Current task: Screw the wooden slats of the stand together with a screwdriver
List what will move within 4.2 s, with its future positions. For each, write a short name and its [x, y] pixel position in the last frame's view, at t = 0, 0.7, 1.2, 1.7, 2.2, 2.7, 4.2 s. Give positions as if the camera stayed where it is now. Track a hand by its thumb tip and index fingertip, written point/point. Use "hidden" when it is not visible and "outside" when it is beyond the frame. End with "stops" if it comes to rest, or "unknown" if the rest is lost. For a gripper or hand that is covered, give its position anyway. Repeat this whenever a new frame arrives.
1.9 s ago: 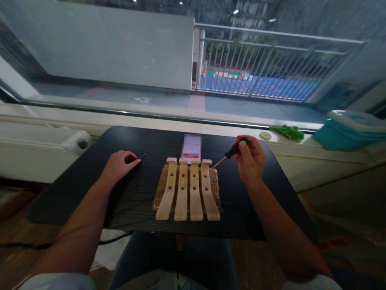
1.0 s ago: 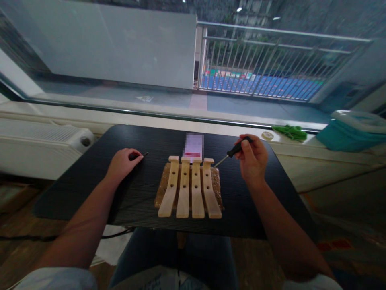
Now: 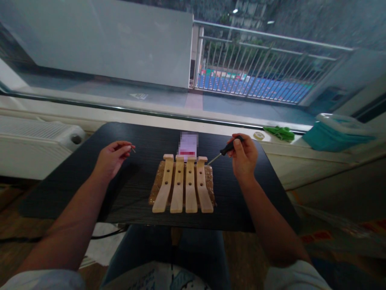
small dark screw: [133, 150] [162, 165] [195, 179] [202, 180] [202, 183] stops
left hand: [131, 147]/[130, 147] [161, 165]/[159, 162] [193, 179]/[193, 177] [200, 177]/[200, 181] [200, 178]/[203, 183] [200, 180]/[203, 184] [200, 181]/[203, 186]

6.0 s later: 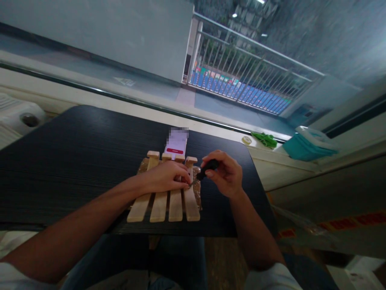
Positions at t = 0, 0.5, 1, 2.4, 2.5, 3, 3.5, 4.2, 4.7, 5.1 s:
left hand: [187, 186]/[188, 188] [187, 186]/[187, 189] [186, 185]/[188, 190] [185, 183]/[188, 188] [181, 185]/[188, 188] [178, 189]/[187, 192] stops
right hand: [203, 172]/[202, 162] [211, 170]/[201, 159] [206, 172]/[202, 158] [204, 174]/[201, 160] [208, 171]/[201, 159] [208, 169]/[203, 153] [204, 169]/[207, 156] [203, 171]/[203, 161] [205, 169]/[201, 156] [205, 169]/[207, 156]

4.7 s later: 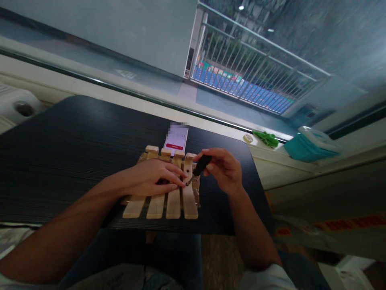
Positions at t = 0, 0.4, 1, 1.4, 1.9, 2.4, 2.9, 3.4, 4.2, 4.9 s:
right hand: [206, 166]/[202, 152] [206, 166]/[208, 153] [204, 165]/[213, 154] [211, 166]/[208, 154] [209, 164]/[206, 153] [206, 162]/[210, 152] [207, 163]/[217, 153] [207, 165]/[211, 154] stops

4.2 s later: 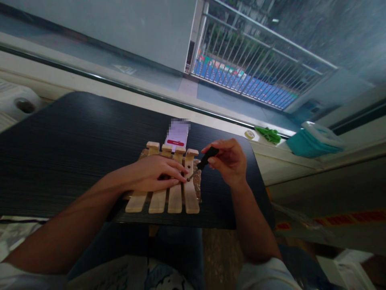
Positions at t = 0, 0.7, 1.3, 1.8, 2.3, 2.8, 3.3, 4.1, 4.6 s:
right hand: [206, 160]/[213, 148] [205, 160]/[212, 150] [208, 159]/[202, 145] [204, 162]/[207, 148] [203, 161]/[213, 147] [202, 161]/[211, 149] [210, 158]/[209, 147] [206, 160]/[216, 149] [206, 159]/[213, 150]

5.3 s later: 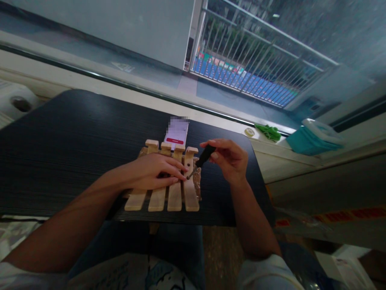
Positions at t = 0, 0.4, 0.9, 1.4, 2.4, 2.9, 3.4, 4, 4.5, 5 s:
right hand: [209, 155]/[207, 144] [208, 155]/[212, 145] [208, 156]/[217, 145] [207, 157]/[206, 147] [204, 166]/[201, 157] [206, 164]/[199, 154] [207, 160]/[201, 148] [206, 154]/[213, 144] [206, 153]/[207, 144] [211, 153]/[209, 142]

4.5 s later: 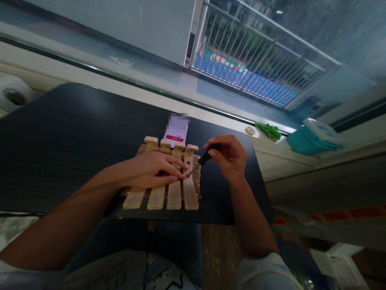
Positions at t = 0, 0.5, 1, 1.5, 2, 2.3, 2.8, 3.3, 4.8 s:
right hand: [207, 151]/[208, 142] [212, 151]/[210, 140] [209, 151]/[211, 142] [208, 151]/[212, 142] [217, 150]/[209, 141] [215, 150]/[212, 139] [214, 148]/[216, 140] [213, 151]/[220, 143] [215, 151]/[216, 141]

